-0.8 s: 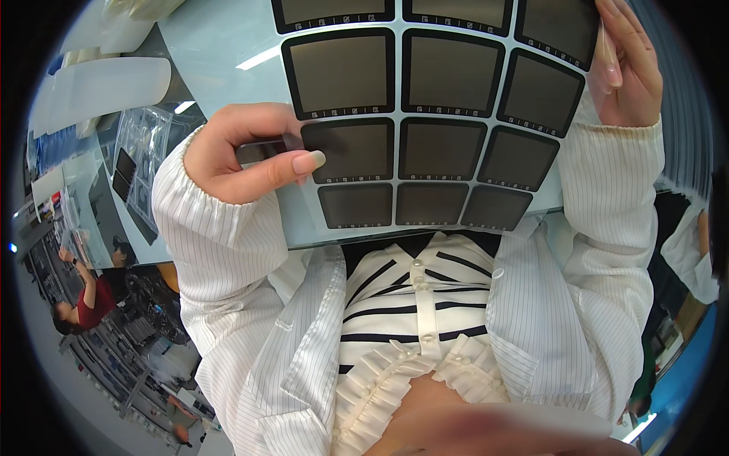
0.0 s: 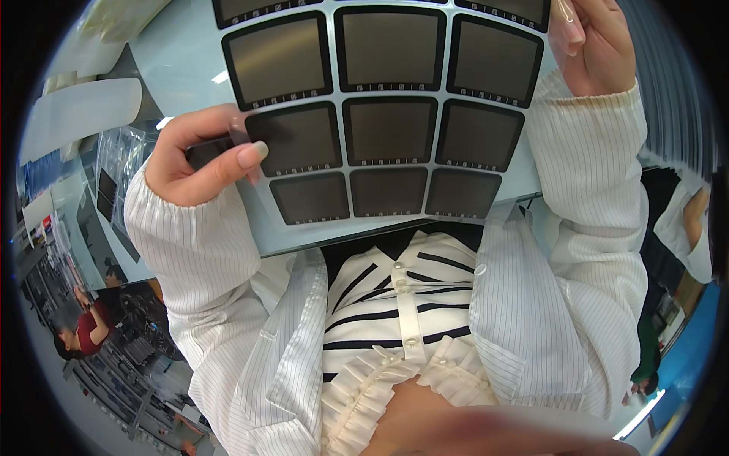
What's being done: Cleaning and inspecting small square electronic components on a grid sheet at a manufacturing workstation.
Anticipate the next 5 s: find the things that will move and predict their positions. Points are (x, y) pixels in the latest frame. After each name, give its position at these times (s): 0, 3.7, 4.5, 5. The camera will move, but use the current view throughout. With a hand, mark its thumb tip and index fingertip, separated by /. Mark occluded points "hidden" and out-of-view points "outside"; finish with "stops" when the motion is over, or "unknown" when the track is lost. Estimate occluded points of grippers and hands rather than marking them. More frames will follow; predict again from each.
grid sheet of black square panels: (388, 85) (436, 28) (409, 45) (355, 69)
black square panel: (213, 153) (242, 256) (226, 256) (223, 249)
left hand: (252, 156)/(248, 158) (272, 230)/(226, 146) (257, 224)/(221, 156) (238, 232)/(229, 171)

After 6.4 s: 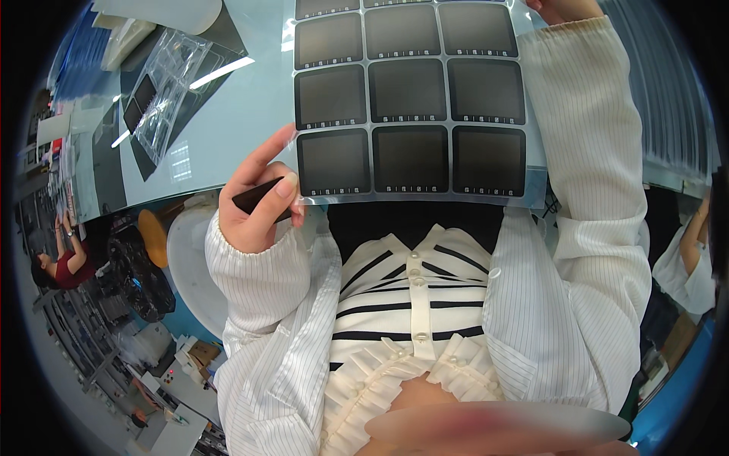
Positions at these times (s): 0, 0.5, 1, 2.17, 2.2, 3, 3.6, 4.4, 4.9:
grid sheet of black square panels: (407, 74) (408, 64) (418, 48) (421, 57) stops
black square panel: (260, 198) (277, 201) (231, 193) hidden hidden hidden hidden hidden hidden
clear plastic backing sheet with a black panel: (166, 93) (166, 93) (166, 93) (166, 93) (166, 93) (166, 93) (148, 98) (211, 83) (225, 88)
black square panel: (145, 93) (145, 93) (145, 93) (145, 93) (145, 93) (145, 93) (124, 101) (303, 70) (343, 93)
left hand: (284, 185)/(286, 128) (307, 190)/(303, 139) (221, 173)/(233, 132) (117, 180)/(110, 184) (121, 171)/(113, 177) (151, 106)/(119, 126) (116, 132)/(120, 131) (216, 90)/(180, 60) (302, 97)/(238, 39)
right hand: outside outside outside outside outside outside outside (413, 57)/outside (367, 139)/(330, 38)

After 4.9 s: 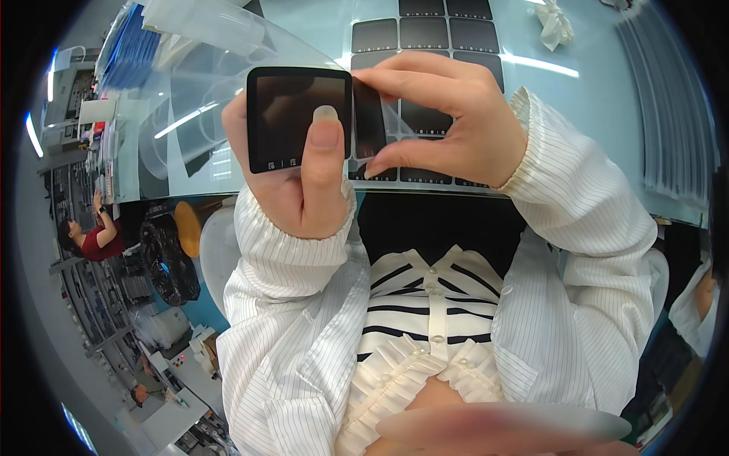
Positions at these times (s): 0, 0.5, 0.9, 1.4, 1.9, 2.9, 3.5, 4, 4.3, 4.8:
clear plastic backing sheet with a black panel: (273, 114) (298, 151) (295, 143) (163, 149) (139, 91) (204, 108) stops
black square panel: (368, 119) (359, 145) (363, 97) outside outside (427, 7) (393, 12) stops
left hand: (327, 125)/(283, 76) (290, 141)/(252, 107) (253, 138)/(224, 121) (98, 177)/(110, 143) (94, 118)/(107, 90) (291, 53)/(287, 33) (381, 42)/outside (385, 43)/outside (383, 45)/outside (369, 36)/outside
right hand: (384, 158)/(354, 76) (382, 204)/(330, 131) (367, 144)/(325, 90) (515, 1)/outside outside (431, 22)/outside (406, 21)/(399, 6) (407, 19)/(400, 3) (408, 24)/(402, 9) outside

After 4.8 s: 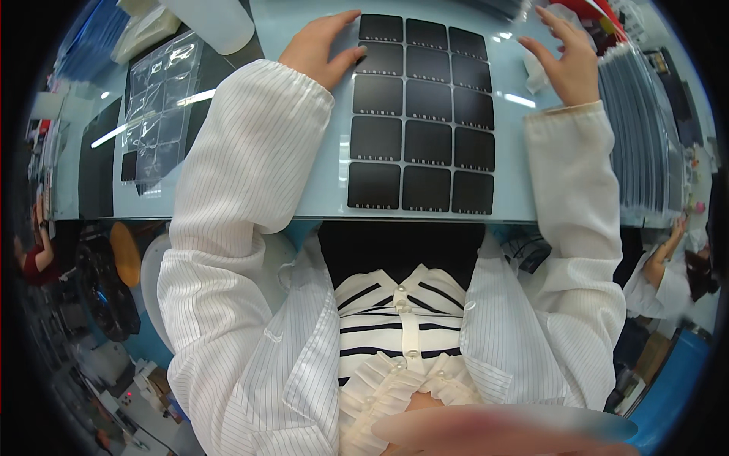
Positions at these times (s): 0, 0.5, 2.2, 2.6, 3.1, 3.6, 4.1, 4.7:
white cleaning cloth: (535, 71) hidden (414, 153) (476, 161) (453, 157) (409, 145) (374, 154) (340, 151)
left hand: (355, 49)/(355, 12) (344, 41)/(344, 17) (347, 27)/(345, 4) (344, 26)/(341, 2) (346, 27)/(343, 4) (350, 29)/(346, 5) (347, 29)/(343, 3) (334, 31)/(331, 7)
right hand: (528, 38)/(540, 11) (512, 48)/(521, 40) (401, 146)/(418, 143) (456, 135)/(472, 145) (418, 152)/(437, 150) (391, 138)/(407, 135) (356, 151)/(375, 143) (332, 155)/(346, 152)

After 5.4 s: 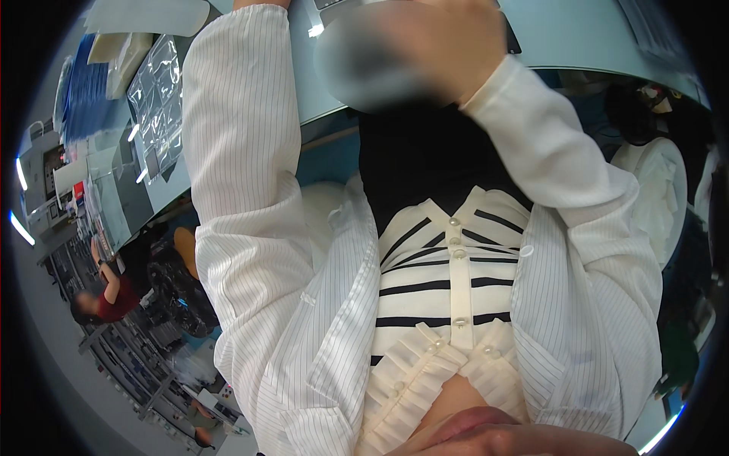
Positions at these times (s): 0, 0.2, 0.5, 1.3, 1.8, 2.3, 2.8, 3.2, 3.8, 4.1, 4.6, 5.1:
white cleaning cloth: (299, 73) (300, 70) (303, 66) (354, 17) (374, 18) (353, 33) (340, 26) (331, 21) outside outside (378, 48) outside
right hand: (367, 26)/(383, 17) (344, 52)/(359, 39) (335, 77)/(348, 58) (338, 40)/(353, 28) (380, 19)/(390, 6) (368, 45)/(378, 28) (390, 5)/outside (333, 54)/(346, 35) (439, 10)/outside (461, 16)/(473, 1) (400, 54)/(411, 35) (442, 5)/outside

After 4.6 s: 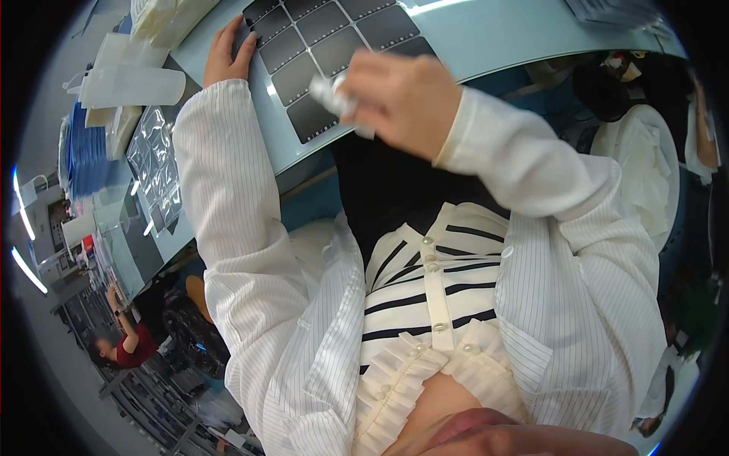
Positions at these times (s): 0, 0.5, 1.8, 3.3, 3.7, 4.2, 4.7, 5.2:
grid sheet of black square panels: (333, 40) (333, 40) (333, 40) (314, 46) (311, 49) (330, 53) (347, 110) (357, 121)
black square panel: hidden (256, 9) hidden hidden hidden hidden (276, 63) (285, 70)
white cleaning cloth: (333, 97) (386, 22) (376, 86) outside outside (496, 6) (498, 5) (497, 12)
left hand: (252, 35)/(241, 15) (246, 38)/(233, 18) (342, 133)/(340, 122) (355, 128)/(346, 110) (384, 135)/(358, 124) (376, 158)/(372, 152) (407, 254)/(395, 256) (417, 255)/(406, 263)
right hand: (352, 99)/(359, 78) (382, 43)/(389, 24) (404, 78)/(395, 70) outside outside (510, 8)/outside (505, 10)/outside (503, 13)/outside

